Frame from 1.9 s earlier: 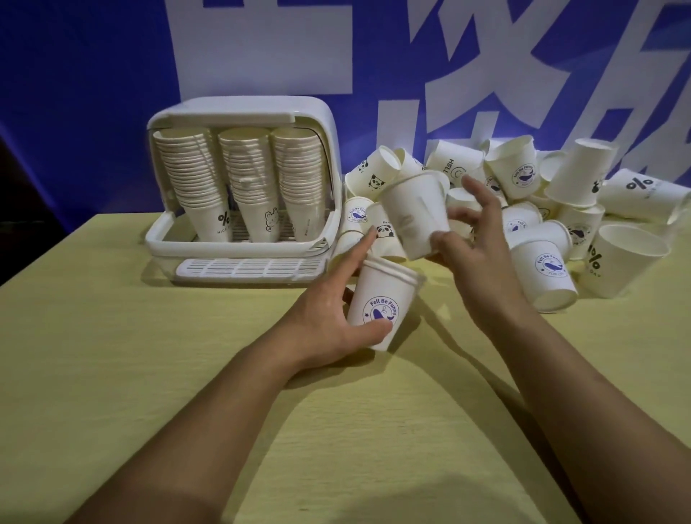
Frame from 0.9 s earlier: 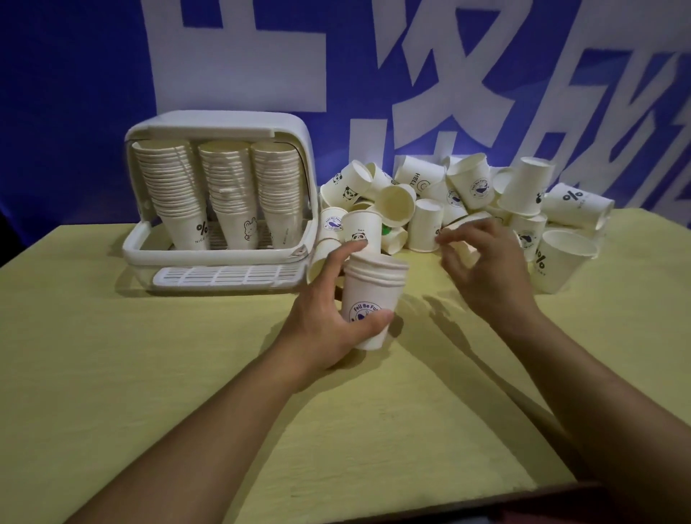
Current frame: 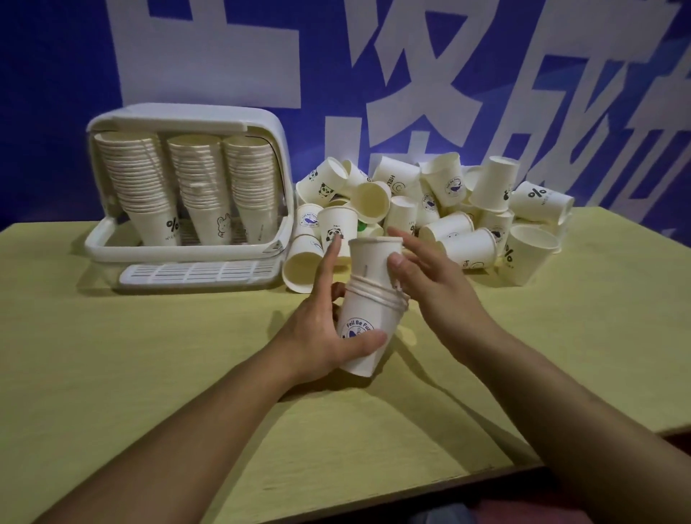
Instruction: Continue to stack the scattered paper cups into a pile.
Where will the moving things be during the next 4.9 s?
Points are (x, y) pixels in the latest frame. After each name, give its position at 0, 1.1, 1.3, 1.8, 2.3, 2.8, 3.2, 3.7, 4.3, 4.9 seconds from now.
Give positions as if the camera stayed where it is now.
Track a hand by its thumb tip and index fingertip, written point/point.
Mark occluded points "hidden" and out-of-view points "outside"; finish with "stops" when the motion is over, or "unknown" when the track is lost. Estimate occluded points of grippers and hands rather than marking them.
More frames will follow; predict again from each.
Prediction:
stack of paper cups with blue whale logo: (368, 327) (374, 334) (367, 326) (364, 307) (372, 314) (379, 323) (356, 302) (281, 255) (313, 273) (342, 295)
HELLO smiley paper cup: (470, 250) (402, 242) (383, 250) hidden hidden hidden hidden hidden hidden hidden
paper cup with percent sign: (526, 254) (526, 254) (526, 254) (526, 254) (523, 249) (463, 238) (364, 247) hidden hidden hidden
paper cup with blue whale logo: (446, 229) (446, 229) (446, 229) (446, 229) (446, 229) (446, 229) (395, 256) (355, 277) (401, 235) (368, 243)
left hand: (389, 336)/(341, 231) (389, 346)/(378, 258) (383, 335)/(358, 244) (381, 323)/(355, 238) (390, 336)/(366, 243) (394, 347)/(378, 248) (384, 324)/(328, 217) (305, 267)/(255, 197) (334, 290)/(297, 205) (355, 319)/(332, 221)
right hand: (393, 253)/(384, 229) (400, 260)/(414, 224) (406, 248)/(414, 252) (450, 261)/(458, 233) (496, 253)/(544, 227) (461, 225)/(493, 207) (392, 240)/(378, 229) (378, 289)/(352, 250) (377, 255)/(411, 203) (393, 241)/(360, 241)

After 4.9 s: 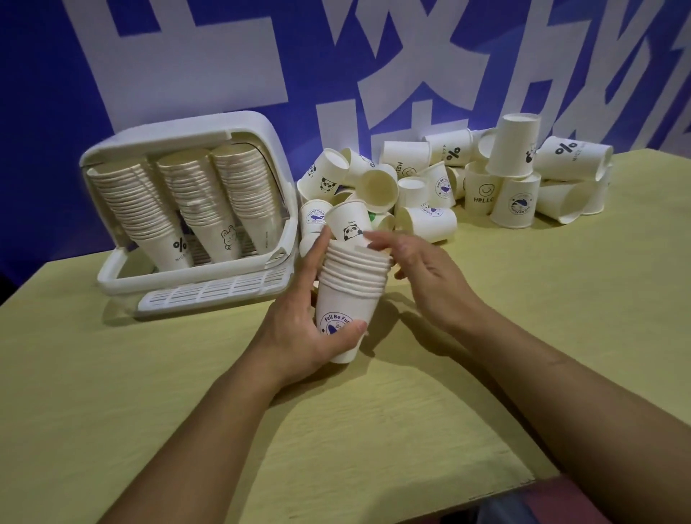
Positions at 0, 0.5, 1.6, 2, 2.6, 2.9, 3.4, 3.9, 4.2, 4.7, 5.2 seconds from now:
stack of paper cups with blue whale logo: (348, 303) (341, 295) (331, 291) (278, 268) (325, 304) (298, 285) (257, 266) (278, 272) (282, 274) (327, 307) (319, 297)
paper cup with blue whale logo: (428, 224) (422, 235) (336, 237) hidden hidden hidden hidden hidden hidden hidden hidden
panda paper cup: (350, 223) (350, 223) (350, 223) (350, 223) (370, 201) (296, 230) hidden hidden hidden hidden hidden
paper cup with blue whale logo: (299, 277) (299, 277) (299, 277) (299, 277) (299, 277) (299, 277) (299, 277) (299, 277) (303, 271) (319, 203) (292, 216)
left hand: (366, 325)/(326, 224) (358, 316)/(319, 228) (353, 311)/(298, 215) (310, 278)/(242, 210) (346, 323)/(319, 230) (330, 298)/(264, 204) (293, 271)/(221, 208) (305, 281)/(246, 211) (308, 283)/(250, 212) (342, 323)/(319, 233) (340, 309)/(298, 219)
right hand: (397, 235)/(363, 238) (424, 244)/(427, 186) (375, 241)/(354, 224) (350, 228)/(365, 191) (372, 214)/(404, 167) (346, 229)/(330, 213) (342, 246)/(352, 258) (336, 280)/(342, 216) (323, 284)/(324, 234) (360, 222)/(372, 187) (347, 225)/(341, 205)

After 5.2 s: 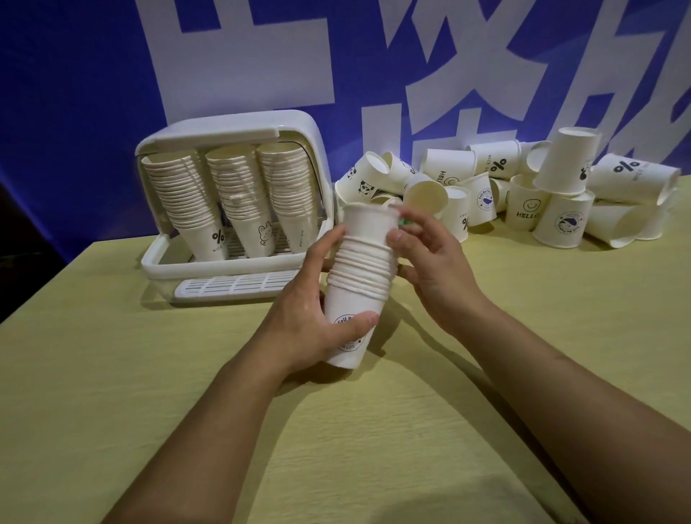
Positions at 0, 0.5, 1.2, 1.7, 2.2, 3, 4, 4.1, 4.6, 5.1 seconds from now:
stack of paper cups with blue whale logo: (355, 303) (326, 276) (349, 290) (309, 259) (305, 271) (320, 286) (318, 281) (327, 283) (352, 320) (363, 317)
paper cup with blue whale logo: (425, 198) (419, 195) (385, 209) (305, 202) hidden hidden hidden hidden hidden hidden
paper cup with blue whale logo: (351, 220) (351, 220) (351, 220) (351, 220) (350, 224) (305, 221) hidden hidden hidden hidden
paper cup with green print: (389, 219) (389, 219) (389, 219) (389, 219) (389, 219) (389, 219) (398, 239) (399, 241) (424, 233) (406, 212)
left hand: (375, 316)/(341, 222) (354, 285)/(301, 206) (372, 312)/(339, 213) (332, 278)/(266, 192) (326, 286)/(267, 193) (349, 302)/(287, 192) (353, 279)/(288, 207) (354, 278)/(297, 208) (375, 316)/(360, 235) (390, 314)/(366, 224)
right hand: (389, 232)/(384, 211) (396, 213)/(415, 169) (415, 189)/(409, 157) (368, 214)/(367, 198) (345, 231)/(362, 187) (323, 231)/(318, 196) (401, 257)/(412, 223) (404, 257)/(414, 227) (432, 250)/(447, 233) (410, 247)/(435, 173)

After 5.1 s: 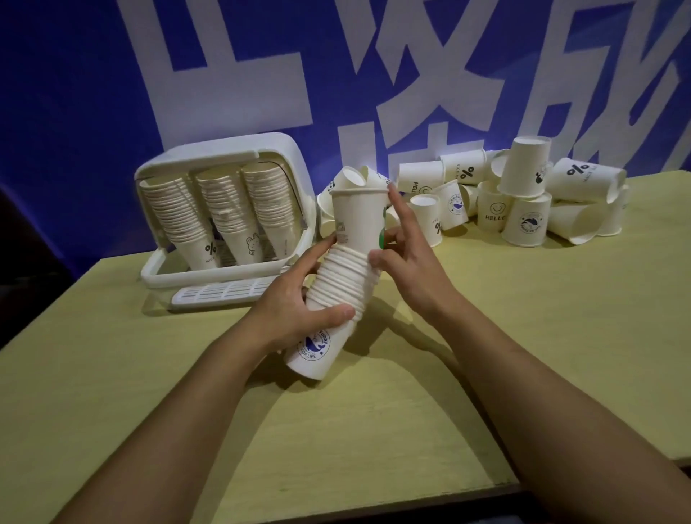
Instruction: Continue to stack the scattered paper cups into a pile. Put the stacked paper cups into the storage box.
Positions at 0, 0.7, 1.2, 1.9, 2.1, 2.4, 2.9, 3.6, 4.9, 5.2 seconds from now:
stack of paper cups with blue whale logo: (331, 313) (190, 233) (183, 230) (194, 242) (189, 242) stops
paper cup with percent sign: (425, 219) (425, 219) (425, 219) (425, 219) (425, 219) (425, 219) (420, 219) (355, 237) (367, 279) (349, 271)
paper cup with blue whale logo: (450, 204) (450, 204) (450, 204) (450, 204) (450, 204) (450, 204) (450, 204) (450, 204) (394, 217) (353, 248)
left hand: (354, 309)/(330, 231) (199, 227)/(141, 176) (198, 236)/(144, 203) (210, 251)/(155, 211) (198, 240)/(120, 211) (293, 241)/(265, 227) (375, 275)/(370, 259) (366, 251)/(325, 227) (390, 290)/(345, 225) (373, 281)/(328, 218)
right hand: (368, 250)/(387, 184) (341, 270)/(335, 254) (329, 285)/(318, 273) (329, 288)/(318, 283) (331, 286)/(319, 279) (351, 266)/(340, 256) (415, 230)/(420, 198) (371, 253)/(372, 238) (382, 209)/(405, 176) (345, 249)/(347, 243)

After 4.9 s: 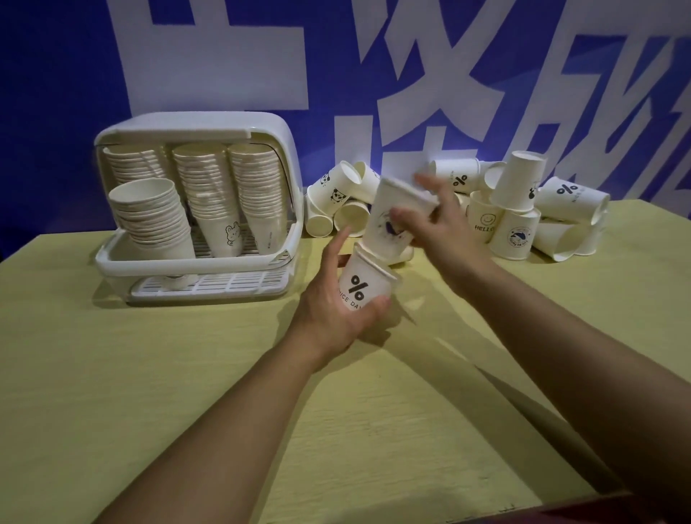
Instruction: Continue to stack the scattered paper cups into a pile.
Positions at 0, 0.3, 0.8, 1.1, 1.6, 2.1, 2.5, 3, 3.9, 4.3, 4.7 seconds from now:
paper cup with percent sign: (364, 283) (344, 273) (326, 266) (343, 282) (353, 280) (473, 249) (526, 251) (543, 262) (522, 253) (513, 248) (509, 247)
HELLO smiley paper cup: (412, 182) (412, 182) (366, 243) (367, 215) (358, 210) (526, 208) hidden hidden hidden hidden hidden
paper cup with blue whale logo: (396, 219) (348, 248) hidden hidden hidden hidden hidden hidden hidden hidden hidden
paper cup with percent sign: (571, 201) (571, 201) (571, 201) (571, 201) (571, 201) (571, 201) (571, 201) (609, 175) (519, 212) (506, 218) hidden
left hand: (391, 297)/(348, 223) (370, 286)/(330, 214) (355, 272)/(311, 219) (373, 278)/(346, 228) (382, 274)/(332, 216) (492, 249)/(458, 196) (541, 257)/(522, 206) (562, 270)/(535, 212) (538, 253)/(498, 195) (527, 247)/(497, 208) (525, 245)/(495, 206)
right hand: (390, 210)/(413, 178) (345, 250)/(345, 243) (374, 259)/(366, 217) (361, 222)/(387, 185) (369, 214)/(382, 194) (516, 194)/(498, 199) (580, 215)/(624, 182) (609, 198)/(658, 177) (540, 221)/(554, 181) (549, 203)/(555, 185) (508, 174)/(522, 150)

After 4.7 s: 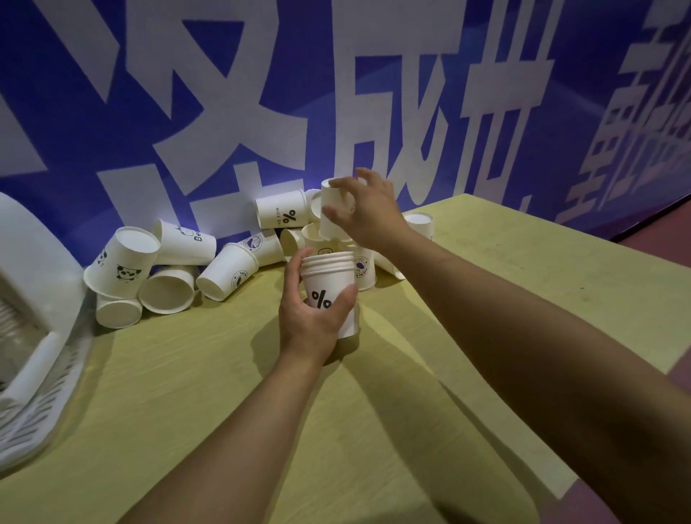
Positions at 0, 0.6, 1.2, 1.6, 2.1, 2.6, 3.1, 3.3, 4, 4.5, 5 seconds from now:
paper cup with percent sign: (329, 297) (353, 308) (340, 301) (338, 301) (354, 301) (364, 307) (357, 301) (358, 301) (367, 316) (345, 303) (319, 292)
paper cup with small black drawing: (338, 207) (360, 226) (338, 258) hidden hidden hidden hidden hidden hidden hidden hidden
white paper cup with dark print: hidden hidden hidden (394, 253) (408, 225) (384, 245) (365, 261) hidden hidden hidden hidden
white paper cup with small print: (419, 226) (419, 226) (419, 226) (419, 226) (419, 226) (419, 226) (419, 226) (414, 238) (373, 220) (343, 252) hidden
left hand: (352, 285)/(312, 248) (381, 306)/(337, 241) (365, 293)/(310, 236) (363, 291)/(321, 246) (383, 306)/(334, 239) (390, 314)/(349, 242) (385, 310)/(343, 243) (384, 311)/(345, 244) (393, 319)/(360, 245) (371, 295)/(313, 239) (341, 279)/(282, 239)
right hand: (324, 206)/(333, 176) (372, 229)/(382, 218) (376, 240)/(362, 244) (392, 275)/(406, 236) (426, 220)/(431, 196) (395, 235)/(382, 208) (397, 210)/(388, 198) (416, 235)/(425, 208) (387, 230)/(403, 198) (386, 228)/(364, 225) (365, 260)/(371, 247)

